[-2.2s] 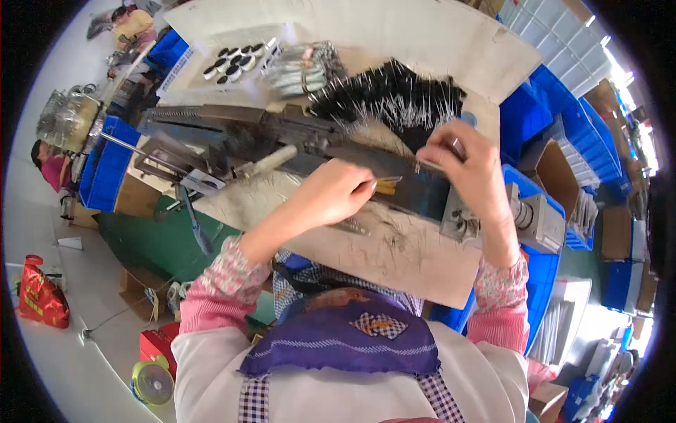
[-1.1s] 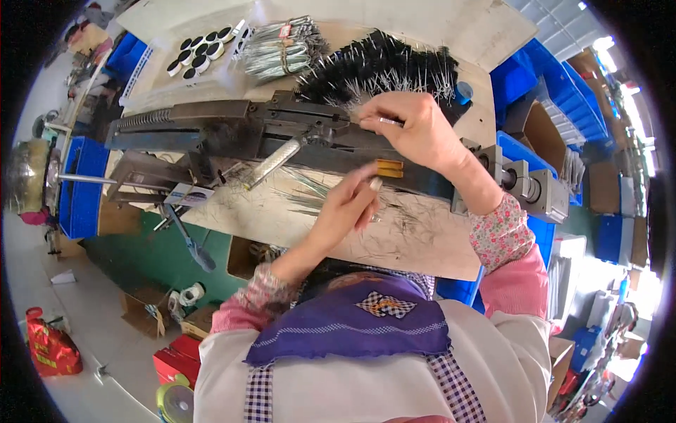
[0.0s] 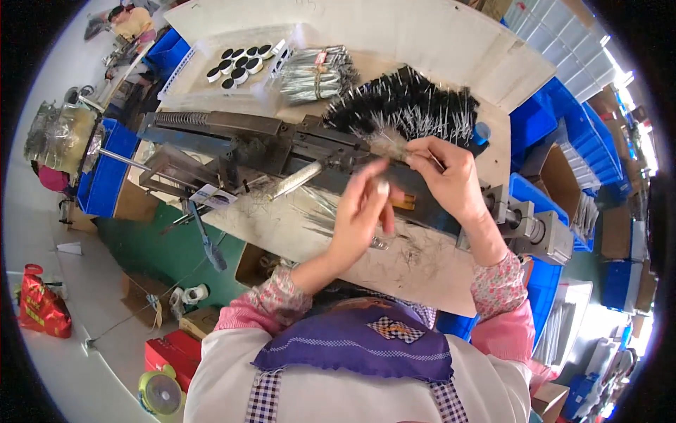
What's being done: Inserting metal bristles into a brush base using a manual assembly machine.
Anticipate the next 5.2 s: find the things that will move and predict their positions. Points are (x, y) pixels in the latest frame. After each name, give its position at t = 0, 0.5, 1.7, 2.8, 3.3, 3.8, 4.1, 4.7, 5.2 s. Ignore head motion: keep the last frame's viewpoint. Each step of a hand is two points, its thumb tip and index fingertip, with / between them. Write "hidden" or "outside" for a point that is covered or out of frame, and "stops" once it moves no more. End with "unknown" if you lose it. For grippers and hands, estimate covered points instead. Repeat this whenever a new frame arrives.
yellow bristle holder: (405, 201) (405, 201) (406, 187) (398, 229) (423, 131) (403, 165) (388, 157) stops
flat metal plate: (433, 161) (409, 146) hidden hidden hidden (421, 139) (413, 145) (395, 158) (401, 157)
tuft of black bristles: hidden hidden hidden (385, 170) (397, 147) (389, 159) stops
left hand: (382, 189)/(393, 181) (336, 211)/(346, 205) (248, 180)/(263, 188) (385, 170)/(391, 188) (397, 161)/(405, 172) (391, 168)/(407, 181) (359, 145)/(408, 154) (349, 161)/(392, 161) (348, 156)/(391, 156)
right hand: (412, 162)/(410, 152) (388, 159)/(395, 155) (403, 187)/(411, 179) (411, 226)/(421, 218) (437, 139)/(430, 125) (412, 157)/(403, 156) (433, 155)/(425, 139) (413, 163)/(410, 156) (421, 163)/(417, 159)

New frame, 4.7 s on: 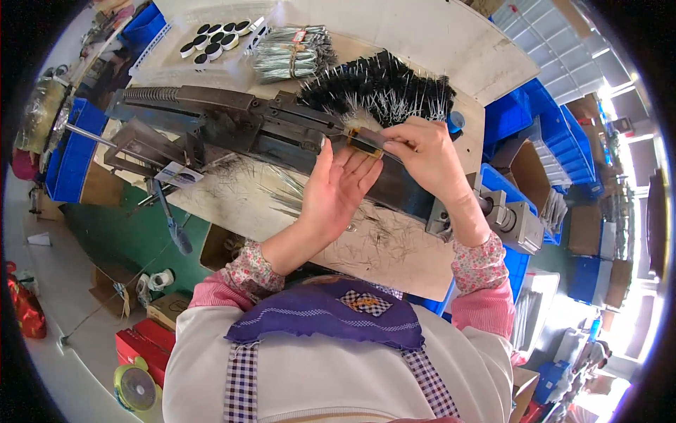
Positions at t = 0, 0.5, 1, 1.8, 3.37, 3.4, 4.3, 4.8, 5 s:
yellow bristle holder: (364, 143) (368, 140) (365, 141) hidden (388, 177) stops
flat metal plate: (371, 137) (378, 136) (367, 132) (356, 143) hidden hidden (405, 232) (451, 262) (429, 227)
blue-handled lever: (177, 234) (177, 234) (177, 234) (177, 234) (177, 234) (177, 234) (136, 238) (174, 240) (174, 240)
wire-stem brush: hidden hidden hidden hidden hidden hidden hidden (409, 257) (287, 192)
left hand: (324, 137)/(368, 140) (323, 133)/(367, 135) (317, 131)/(362, 133) (318, 128)/(367, 133) (271, 199)/(261, 175) (278, 198)/(267, 174) (146, 237)/(116, 234) (396, 280)/(401, 233) (304, 208)/(311, 214)
right hand: (390, 144)/(387, 136) (398, 144)/(394, 139) (385, 139)/(382, 132) (381, 141)/(377, 132) (376, 252)/(383, 226) (375, 250)/(383, 224) (388, 235)/(393, 229) (424, 244)/(428, 235) (437, 206)/(438, 191)

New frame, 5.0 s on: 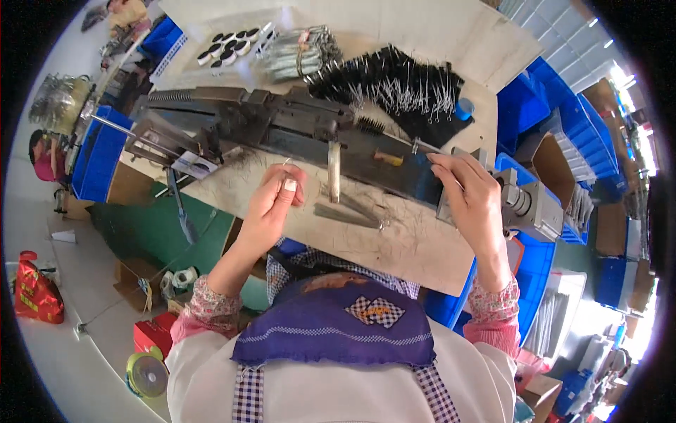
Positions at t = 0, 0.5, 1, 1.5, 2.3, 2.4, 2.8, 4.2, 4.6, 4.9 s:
yellow bristle holder: (388, 159) (388, 159) (388, 159) (388, 159) (388, 159) (388, 159) hidden (400, 189) (371, 121) (376, 126)
flat metal plate: (427, 196) (379, 138) hidden hidden (364, 109) (362, 111) (371, 118) hidden (387, 109) (389, 100)
white-handled clamp lever: (334, 171) (268, 117) (261, 138) (261, 138) (276, 124) (280, 123) (327, 157) stops
wire-stem brush: (373, 126) (351, 102) (336, 88) (367, 83) hidden hidden hidden hidden hidden hidden
wire-stem brush: (287, 169) (241, 150) (335, 225) (399, 130) (346, 105) (346, 105) hidden (395, 131) stops
left hand: (303, 183)/(312, 191) (233, 120)/(239, 127) (341, 235)/(344, 246) (395, 145)/(387, 146) (275, 104)/(298, 120) (274, 98)/(301, 112) (348, 168)/(341, 155) (362, 124)/(369, 141) (364, 126)/(375, 141) (360, 116)/(393, 128)
right hand: (438, 177)/(436, 161) (400, 138)/(396, 132) (359, 93)/(368, 95) (410, 145)/(414, 126) (354, 113)/(353, 106) (354, 116)/(354, 112) (358, 118)/(359, 113) (414, 187)/(416, 178) (383, 120)/(377, 117) (381, 117)/(378, 119)

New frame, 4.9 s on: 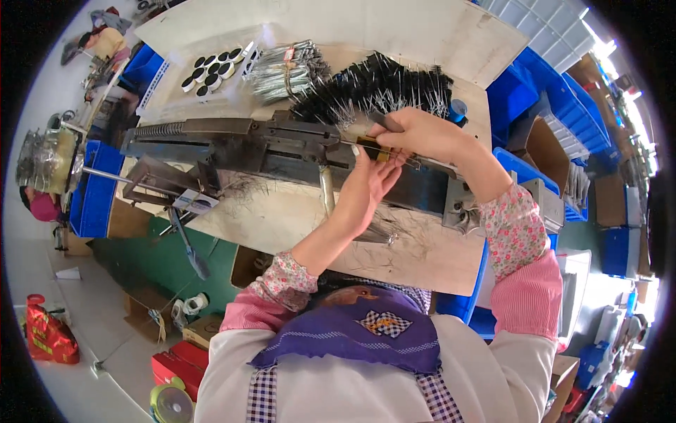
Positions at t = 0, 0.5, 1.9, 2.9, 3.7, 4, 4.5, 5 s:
yellow bristle holder: (374, 148) (364, 149) (362, 146) (389, 176) stops
flat metal plate: (384, 121) (377, 139) (375, 123) hidden hidden (441, 159) (395, 169) (394, 164)
white-handled clamp lever: (327, 189) (327, 189) (327, 189) (327, 189) (327, 189) (327, 189) (290, 171) (266, 173)
wire-stem brush: (407, 160) (407, 160) (407, 160) (407, 160) (407, 160) (407, 160) (361, 127) (328, 108)
wire-stem brush: hidden hidden hidden hidden hidden (304, 188) (319, 216) (335, 243)
left hand: (358, 142)/(391, 149) (322, 147)/(371, 143) (315, 144)/(362, 139) (358, 233)/(376, 210) (391, 246)/(385, 200) (319, 206)/(329, 211) (280, 171)/(288, 179) (338, 253)/(347, 262)
right hand: (378, 139)/(375, 140) (390, 146)/(383, 135) (389, 132)/(379, 120) (398, 244)/(398, 236) (437, 198)/(443, 192) (434, 160)/(428, 151) (412, 173)/(405, 168) (346, 109)/(359, 116)

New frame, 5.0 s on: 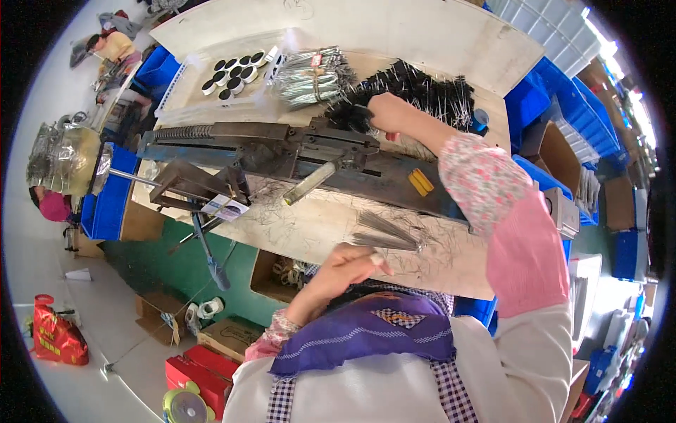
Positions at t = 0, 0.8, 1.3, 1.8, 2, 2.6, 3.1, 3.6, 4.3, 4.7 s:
yellow bristle holder: (420, 182) (420, 182) (420, 182) (420, 182) (420, 182) (420, 182) (420, 182) (420, 182) (410, 190) (419, 224)
flat metal plate: (426, 174) (425, 165) (392, 148) hidden hidden hidden hidden hidden hidden hidden
white-handled clamp lever: (309, 183) (309, 183) (313, 182) (378, 188) (383, 181) (395, 176) (368, 201) stops
blue-handled lever: (217, 272) (217, 272) (217, 272) (217, 272) (217, 272) (217, 272) (217, 272) (211, 250) (234, 265) (234, 265)
wire-stem brush: (370, 252) (400, 157) (369, 146) hidden hidden hidden hidden (413, 163) stops
tuft of black bristles: hidden hidden hidden hidden hidden hidden hidden hidden (267, 193) (414, 160)
left hand: (373, 261)/(381, 269) (389, 168)/(394, 166) (303, 160)/(328, 187) (402, 192)/(396, 180) (409, 190)/(405, 179) (421, 185)/(417, 172) (361, 214)/(366, 217) (217, 257)/(209, 256) (276, 199)/(287, 203) (419, 163)/(422, 181)
right hand: (374, 118)/(387, 125) (423, 168)/(419, 158) (382, 154)/(384, 146) (408, 140)/(402, 132) (433, 182)/(437, 185) (449, 203)/(449, 207) (429, 175)/(433, 163) (419, 184)/(426, 179) (415, 191)/(421, 184) (424, 218)/(430, 212)

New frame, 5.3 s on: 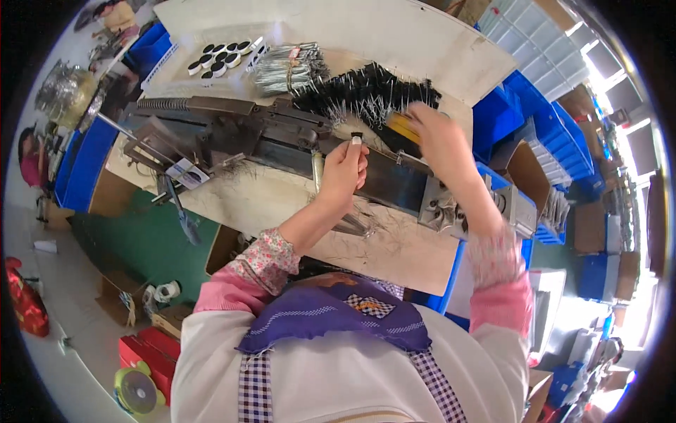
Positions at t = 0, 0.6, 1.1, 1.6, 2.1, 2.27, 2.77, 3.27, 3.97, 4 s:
yellow bristle holder: (402, 127) (359, 140) (348, 130) (348, 137) (350, 137) (348, 135) (350, 136) (348, 138) (375, 170) (375, 170)
flat metal plate: hidden (374, 117) (362, 124) (348, 133) (361, 132) (358, 131) (375, 122) (386, 180) (393, 238) (397, 236)
blue-handled lever: (188, 226) (188, 226) (188, 226) (188, 226) (188, 226) (188, 226) hidden hidden (182, 219) (173, 226)
left hand: (359, 142)/(365, 154) (348, 138)/(365, 155) (314, 129)/(363, 133) (316, 138)/(357, 138) (314, 130)/(360, 136) (314, 127)/(359, 135) (305, 128)/(355, 134) (317, 126)/(353, 134) (186, 220)/(161, 202) (176, 229)/(149, 213)
right hand: (411, 128)/(408, 123) (365, 131)/(361, 136) (376, 147)/(356, 130) (367, 136)/(363, 129) (370, 135)/(363, 128) (372, 135)/(364, 129) (380, 120)/(380, 109) (372, 150)/(370, 138) (388, 243)/(386, 228) (391, 240)/(390, 226)

